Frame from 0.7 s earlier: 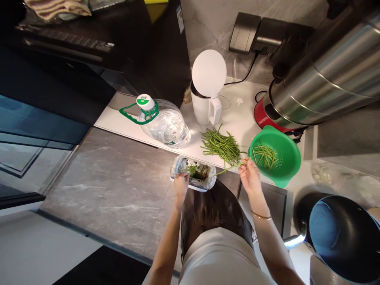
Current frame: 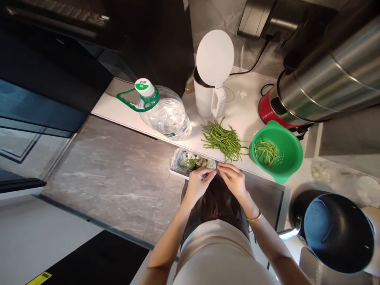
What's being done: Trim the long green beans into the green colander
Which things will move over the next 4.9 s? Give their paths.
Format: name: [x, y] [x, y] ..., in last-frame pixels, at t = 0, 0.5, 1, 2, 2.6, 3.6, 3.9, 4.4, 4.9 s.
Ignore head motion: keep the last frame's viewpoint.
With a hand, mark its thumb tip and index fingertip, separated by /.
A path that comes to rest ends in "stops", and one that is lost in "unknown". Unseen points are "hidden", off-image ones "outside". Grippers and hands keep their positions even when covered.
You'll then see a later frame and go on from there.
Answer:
long green bean: [217, 169] [216, 171] [239, 160] [213, 170] [230, 163] [220, 167] [219, 170] [230, 164] hidden
left hand: [216, 172]/[217, 172] [211, 171]/[211, 173] [186, 169]/[189, 170] [212, 171]/[212, 171] [193, 169]/[192, 170] [218, 171]/[220, 171] [218, 171]/[218, 173] [193, 163]/[195, 163] [195, 166]/[196, 165]
right hand: [222, 172]/[217, 168] [219, 173]/[217, 170] [251, 158]/[254, 157] [215, 172]/[213, 171] [249, 157]/[252, 160] [222, 173]/[218, 169] [221, 174]/[217, 172] [241, 164]/[244, 164] [285, 161]/[295, 157]

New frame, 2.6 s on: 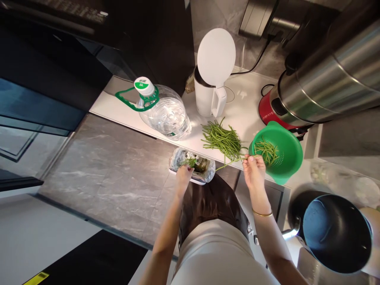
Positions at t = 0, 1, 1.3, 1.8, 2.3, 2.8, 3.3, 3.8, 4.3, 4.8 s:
long green bean: [230, 163] [220, 167] [219, 170] [230, 164] hidden hidden hidden hidden hidden hidden
long green bean: hidden hidden hidden hidden hidden hidden [246, 130] [212, 164] [210, 169] [222, 166]
left hand: [192, 169]/[191, 170] [218, 171]/[220, 172] [217, 172]/[218, 173] [193, 163]/[194, 164] [194, 166]/[195, 165] [198, 170]/[197, 163] [205, 166]/[206, 168] [211, 165]/[212, 166] [209, 171]/[209, 171] [199, 169]/[199, 171]
right hand: [249, 157]/[252, 161] [222, 173]/[218, 170] [220, 175]/[217, 172] [241, 165]/[244, 164] [284, 162]/[295, 158] [220, 138]/[219, 136] [243, 129]/[244, 125] [216, 167]/[210, 163] [215, 172]/[208, 169] [229, 161]/[228, 160]

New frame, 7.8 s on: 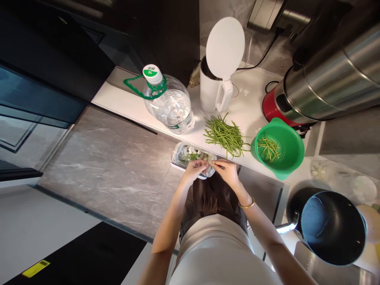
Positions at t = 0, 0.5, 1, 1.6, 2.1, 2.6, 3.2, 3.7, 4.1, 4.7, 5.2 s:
long green bean: [211, 164] [237, 155] [219, 165] [217, 160] [235, 152] [248, 148] [265, 139] hidden hidden hidden hidden
long green bean: hidden hidden hidden hidden hidden hidden hidden [227, 151] [225, 153] [219, 155] [217, 162]
left hand: [209, 164]/[208, 168] [192, 162]/[194, 161] [200, 161]/[201, 160] [215, 162]/[216, 161] [196, 157]/[197, 159] [199, 165]/[200, 155] [202, 160]/[206, 152] [223, 144]/[224, 149] [223, 167]/[223, 172] [218, 158]/[219, 161] [215, 162]/[216, 165]
right hand: [213, 166]/[211, 163] [247, 153]/[249, 148] [223, 160]/[224, 159] [218, 164]/[217, 162] [240, 152]/[242, 152] [251, 149]/[251, 149] [274, 149]/[275, 149] [230, 151]/[228, 148] [229, 144]/[225, 142] [223, 160]/[217, 154] [221, 165]/[217, 161]

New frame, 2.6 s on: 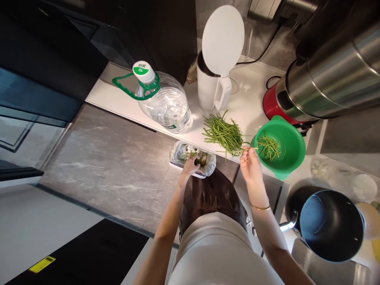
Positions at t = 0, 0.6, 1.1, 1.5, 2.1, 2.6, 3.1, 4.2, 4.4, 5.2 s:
long green bean: [247, 149] [264, 138] hidden hidden hidden hidden hidden hidden hidden hidden
long green bean: hidden hidden [226, 151] [223, 153] [217, 156] [216, 163] [237, 156] [216, 164] [222, 161] [222, 157]
left hand: [198, 164]/[199, 155] [201, 159]/[204, 151] [222, 143]/[223, 148] [222, 167]/[221, 172] [216, 159]/[217, 162] [213, 164]/[214, 166] [192, 161]/[194, 161] [214, 164]/[213, 168] [211, 162]/[210, 166] [218, 158]/[220, 158]
right hand: [250, 150]/[251, 149] [274, 149]/[275, 148] [228, 151]/[227, 147] [227, 145]/[224, 142] [221, 161]/[215, 155] [219, 167]/[215, 163] [250, 150]/[249, 145] [218, 165]/[217, 162] [232, 155]/[232, 154] [225, 161]/[223, 155]

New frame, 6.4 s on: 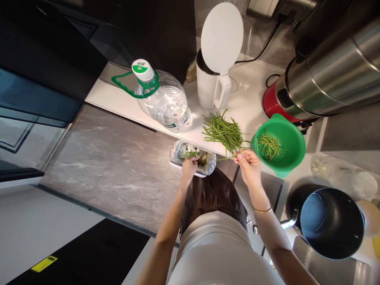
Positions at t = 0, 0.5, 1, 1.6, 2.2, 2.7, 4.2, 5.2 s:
long green bean: [228, 158] [219, 159] [217, 162] [230, 154] [232, 153] [222, 158] [258, 145] hidden
left hand: [195, 162]/[198, 160] [216, 162]/[219, 162] [215, 163]/[216, 164] [194, 161]/[194, 155] [217, 158]/[220, 159] [214, 159]/[217, 162] [221, 160]/[222, 155] [223, 153]/[224, 147]
right hand: [238, 155]/[240, 153] [221, 162]/[219, 159] [221, 165]/[217, 162] [250, 153]/[251, 150] [245, 152]/[247, 151] [234, 158]/[234, 156] [266, 151]/[266, 153] [233, 138]/[229, 132]

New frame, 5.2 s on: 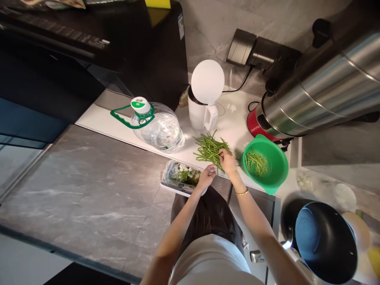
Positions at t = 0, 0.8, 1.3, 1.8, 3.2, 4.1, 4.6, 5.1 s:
long green bean: [218, 158] [218, 168] [215, 176] [212, 187] [207, 188] [222, 177] [214, 182] [219, 178]
left hand: [215, 172]/[216, 166] [217, 162]/[218, 164] [215, 178]/[215, 178] [213, 187]/[212, 191] [207, 186]/[205, 189] [189, 184]/[188, 185] [202, 180]/[204, 179] [217, 188]/[219, 189]
right hand: [223, 157]/[220, 152] [222, 175]/[219, 170] [219, 179]/[214, 174] [217, 188]/[210, 183] [208, 189]/[205, 188] [241, 172]/[238, 171] [222, 184]/[221, 181] [222, 189]/[217, 188]

